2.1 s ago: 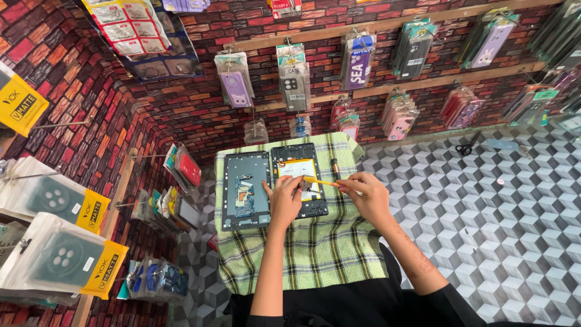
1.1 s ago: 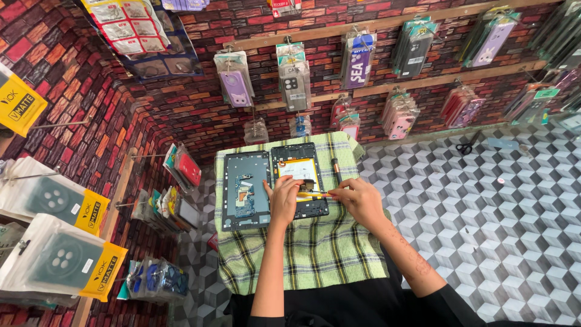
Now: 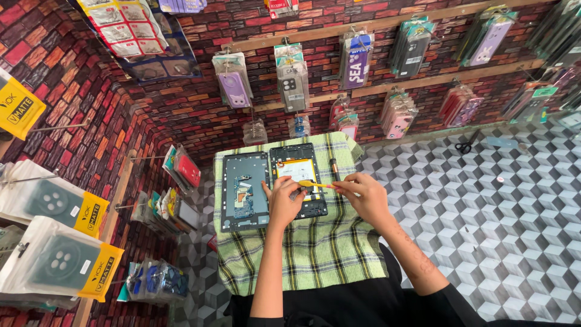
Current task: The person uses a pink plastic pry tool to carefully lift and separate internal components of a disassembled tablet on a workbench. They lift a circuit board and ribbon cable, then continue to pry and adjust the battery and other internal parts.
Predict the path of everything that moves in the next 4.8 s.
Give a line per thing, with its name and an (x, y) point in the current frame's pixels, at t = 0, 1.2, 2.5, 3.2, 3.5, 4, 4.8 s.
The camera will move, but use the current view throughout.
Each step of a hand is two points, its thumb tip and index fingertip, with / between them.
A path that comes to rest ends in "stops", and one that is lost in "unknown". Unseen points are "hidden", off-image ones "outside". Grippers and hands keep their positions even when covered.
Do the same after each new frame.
yellow and pink toothbrush-like tool: (330, 186) (345, 180) (330, 185) (327, 186) (333, 184) (337, 184) (337, 194)
left hand: (305, 192)/(303, 192) (303, 195)/(302, 184) (297, 185)/(293, 181) (299, 186)/(295, 182) (299, 185)/(295, 183) stops
right hand: (339, 191)/(335, 183) (353, 185)/(351, 177) (341, 194)/(331, 185) (339, 194)/(328, 185) (344, 192)/(336, 184) (348, 192)/(339, 184) (349, 198)/(339, 191)

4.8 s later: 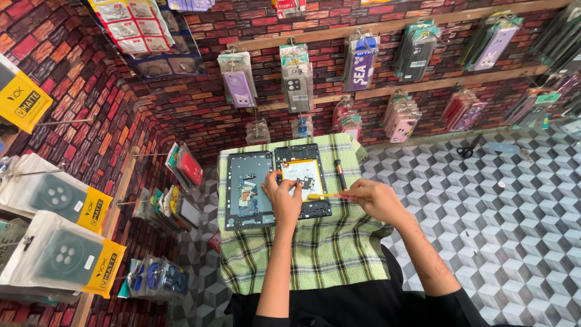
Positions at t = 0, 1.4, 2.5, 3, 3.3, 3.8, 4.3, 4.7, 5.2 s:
yellow and pink toothbrush-like tool: (339, 194) (326, 194) (339, 177) (340, 177) (340, 177) (339, 176) (339, 176) (336, 179) (336, 179)
small black tablet component: (306, 183) (307, 185) (299, 178) (249, 189) stops
long black speaker module: (314, 209) (314, 209) (314, 209) (314, 209) (314, 209) (322, 209) (297, 177) (303, 179) (312, 185)
left hand: (300, 184)/(295, 187) (296, 178)/(295, 183) (291, 178)/(285, 173) (246, 188)/(240, 187) (275, 184)/(266, 178) (329, 217)/(328, 200) (298, 182)/(283, 172) (300, 184)/(292, 178) (306, 189)/(299, 183)
right hand: (351, 198)/(341, 192) (339, 202)/(331, 194) (346, 186)/(344, 176) (347, 187)/(345, 177) (347, 186)/(345, 176) (348, 184)/(345, 176) (348, 184)/(345, 175) (344, 188)/(342, 179) (345, 189)/(343, 180)

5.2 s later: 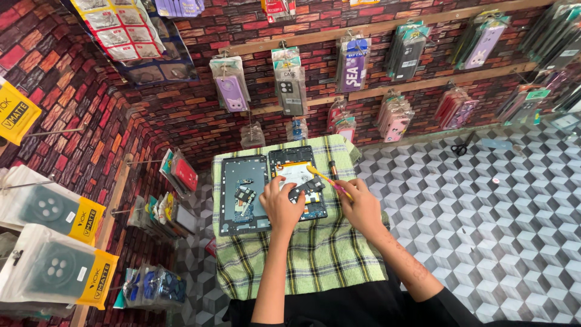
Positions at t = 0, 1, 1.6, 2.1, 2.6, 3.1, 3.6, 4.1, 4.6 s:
yellow and pink toothbrush-like tool: (330, 183) (329, 187) (329, 190) (326, 196) (337, 191) (329, 193) (329, 186) stops
long black speaker module: (307, 189) (302, 184) (302, 184) (302, 184) (301, 182) (301, 182) (305, 179) stops
left hand: (301, 193)/(293, 187) (298, 190)/(291, 190) (293, 190)/(291, 191) (293, 189)/(290, 190) (293, 188)/(289, 189) (291, 189)/(288, 182) (297, 193)/(292, 182) (297, 192)/(291, 184) (296, 192)/(281, 175)
right hand: (339, 192)/(337, 183) (340, 199)/(331, 185) (340, 204)/(331, 189) (340, 212)/(331, 195) (347, 203)/(340, 191) (335, 202)/(333, 195) (338, 198)/(334, 187) (337, 196)/(331, 185) (332, 196)/(328, 185)

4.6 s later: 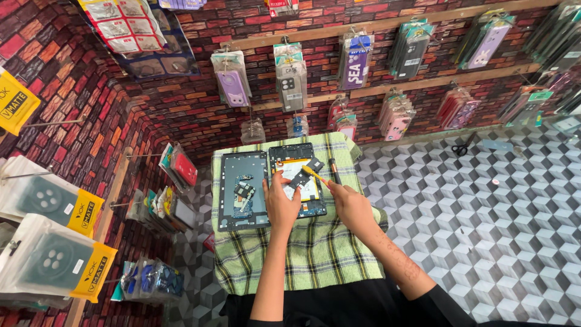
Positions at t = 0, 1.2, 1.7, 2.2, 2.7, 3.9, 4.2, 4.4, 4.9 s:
yellow and pink toothbrush-like tool: (326, 183) (326, 182) (326, 182) (325, 184) (315, 193) (319, 194) (324, 194) (326, 187) (323, 194)
right hand: (334, 193)/(330, 182) (333, 193)/(330, 183) (333, 193)/(330, 182) (335, 197)/(327, 182) (324, 201)/(316, 191) (331, 201)/(325, 193) (337, 199)/(329, 193) (337, 195)/(331, 187) (335, 200)/(329, 193)

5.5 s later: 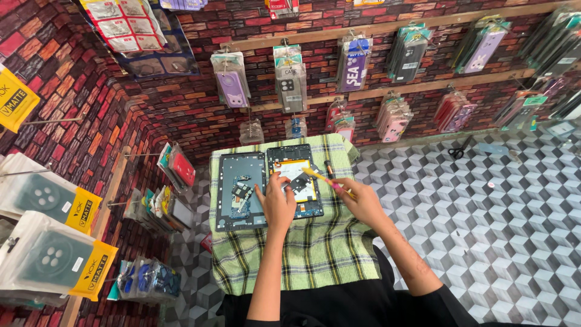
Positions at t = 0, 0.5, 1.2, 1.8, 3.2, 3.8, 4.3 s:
yellow and pink toothbrush-like tool: (330, 182) (334, 173) stops
long black speaker module: (299, 183) (290, 185) (244, 184) (246, 190) stops
left hand: (290, 187)/(281, 174) (293, 188)/(284, 175) (246, 192)/(237, 194) (299, 205)/(289, 194) (299, 210)/(302, 207) (310, 214)/(310, 205) (312, 217)/(311, 212)
right hand: (338, 192)/(335, 182) (334, 190)/(346, 171) (336, 190)/(342, 176) stops

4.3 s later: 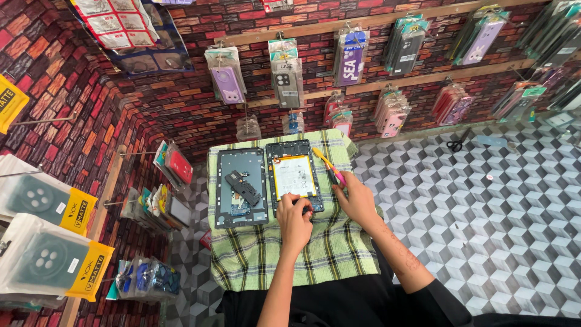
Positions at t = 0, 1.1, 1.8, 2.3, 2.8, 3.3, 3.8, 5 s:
small blue circuit board: (315, 208) (315, 208) (315, 208) (306, 208) (308, 214) (316, 235) hidden (301, 174)
left hand: (310, 214)/(309, 209) (314, 210)/(320, 204) (298, 215)/(289, 207) (297, 215)/(289, 211) (292, 219)/(291, 214) (316, 235)/(315, 233) (327, 240)/(327, 238) (300, 182)/(295, 164)

